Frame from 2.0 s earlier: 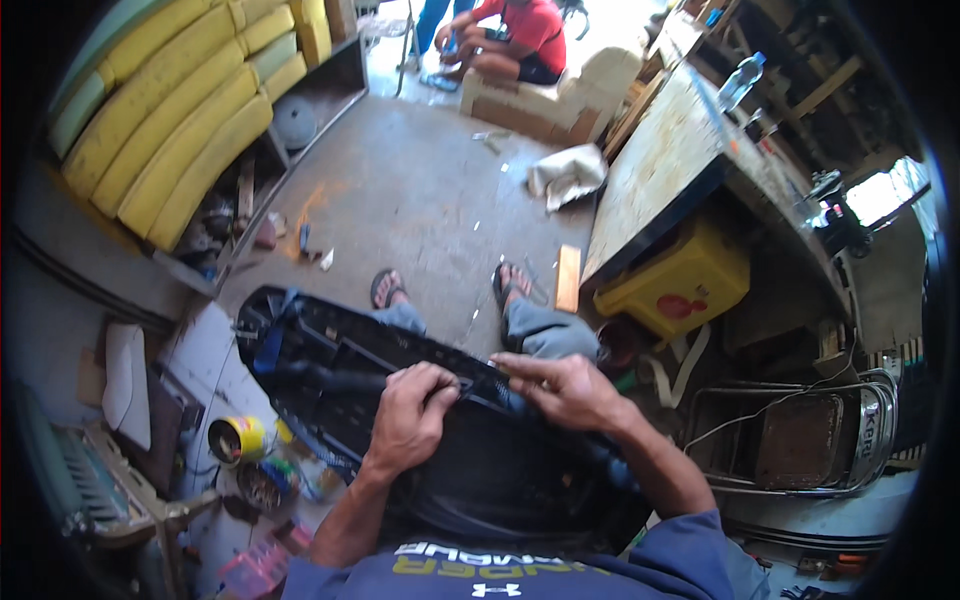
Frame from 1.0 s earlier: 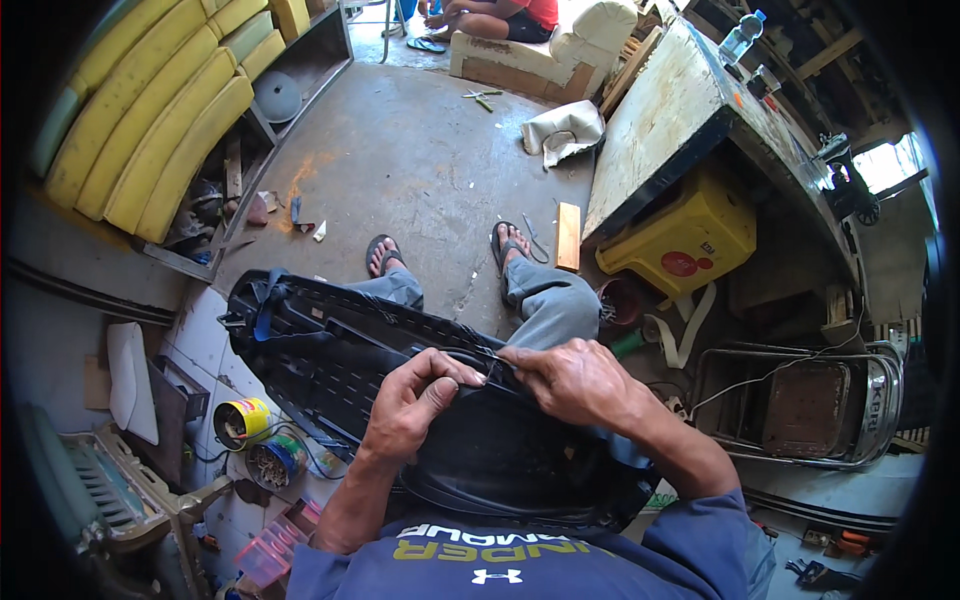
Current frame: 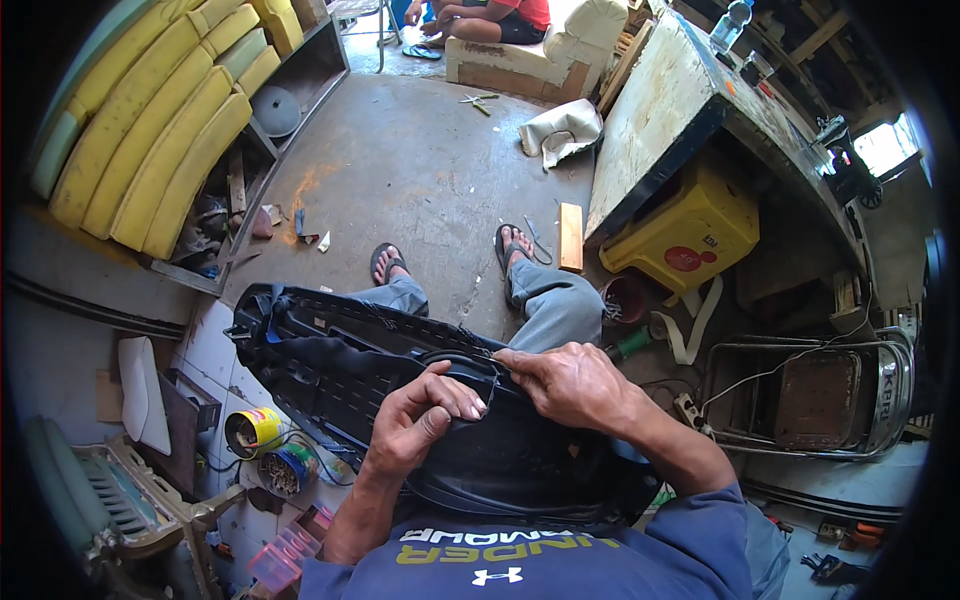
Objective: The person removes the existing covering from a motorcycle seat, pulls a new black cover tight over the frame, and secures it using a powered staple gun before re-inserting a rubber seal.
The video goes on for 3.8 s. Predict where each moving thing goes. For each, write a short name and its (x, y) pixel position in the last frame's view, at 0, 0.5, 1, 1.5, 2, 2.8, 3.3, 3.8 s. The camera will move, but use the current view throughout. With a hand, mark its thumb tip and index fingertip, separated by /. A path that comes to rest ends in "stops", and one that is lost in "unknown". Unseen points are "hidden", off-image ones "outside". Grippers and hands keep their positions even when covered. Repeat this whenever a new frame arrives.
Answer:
black motorcycle seat: (447, 417) (449, 419) (454, 421) (455, 427) (442, 427) (455, 427) (452, 428) (420, 405)
thin metal knife: (497, 360) (532, 377) (582, 408) (632, 426) (604, 436) (643, 469) (688, 454) hidden
strip of excess black vinyl: (345, 357) (352, 347) (340, 354) (299, 358) (374, 400) (332, 391) (254, 344) (254, 344)
left hand: (447, 415)/(448, 419) (423, 415)/(438, 415) (371, 452)/(387, 447) (415, 372)/(402, 352) (562, 450)/(568, 445) (483, 479)/(486, 470) (186, 331)/(157, 317) (235, 254)/(231, 270)
right hand: (528, 379)/(506, 356) (560, 394)/(544, 376) (606, 427)/(588, 405) (645, 453)/(635, 423) (622, 461)/(612, 435) (649, 496)/(646, 466) (690, 449)/(675, 444) (656, 431)/(653, 422)

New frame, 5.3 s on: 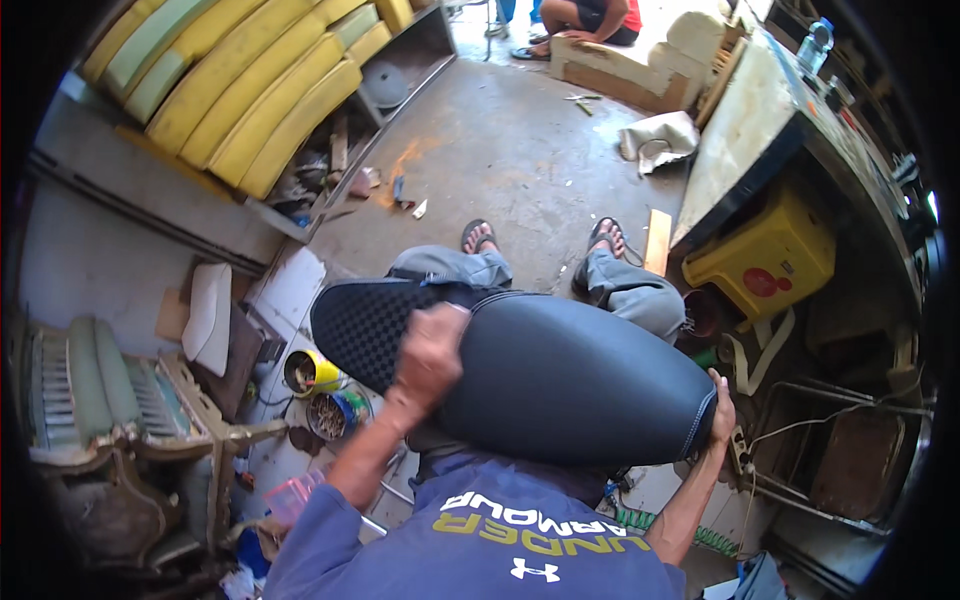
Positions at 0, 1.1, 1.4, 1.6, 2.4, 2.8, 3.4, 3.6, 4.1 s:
black motorcycle seat: (518, 372) (507, 427) (488, 451) (491, 421) outside outside outside outside outside
left hand: (452, 335)/(460, 312) (294, 346)/(306, 348) (273, 318)/(284, 337) (290, 268)/(291, 303) outside outside outside outside outside
right hand: (725, 377)/(707, 369) (701, 382)/(697, 389) (713, 351)/(711, 374) (717, 329)/(714, 360) (671, 67)/(655, 71) (633, 25)/(619, 29) outside outside outside

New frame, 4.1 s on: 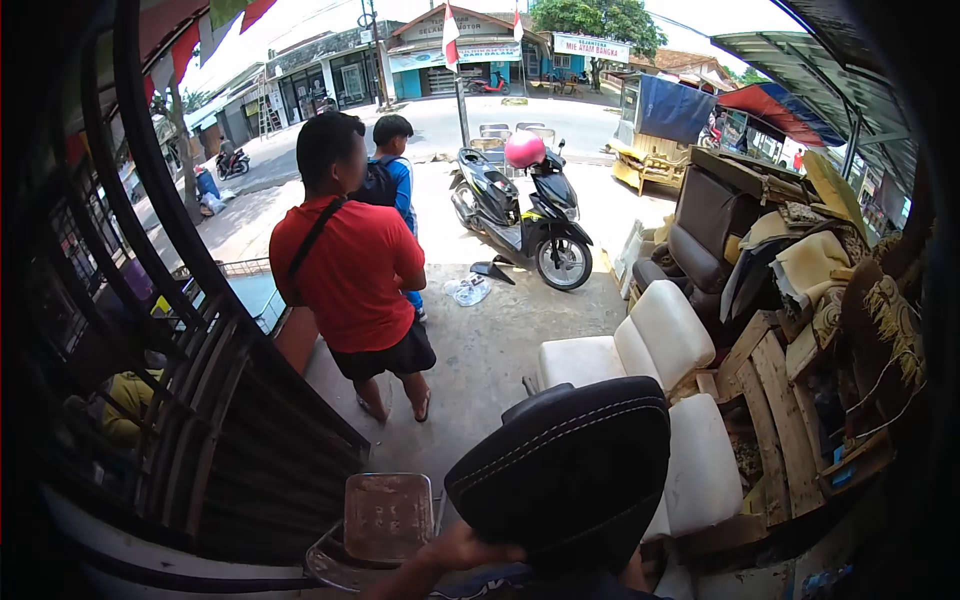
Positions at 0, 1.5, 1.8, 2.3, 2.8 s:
black motorcycle seat: (567, 472) (453, 224) (444, 220) (448, 173) (490, 169)
left hand: (520, 557)/(527, 513) (423, 197)/(423, 197) (408, 197)/(409, 199) (430, 150)/(432, 151) (469, 157)/(474, 158)
right hand: (613, 522)/(599, 530) (515, 261)/(509, 265) (497, 242)/(495, 246) (499, 203)/(493, 206) (534, 192)/(535, 198)

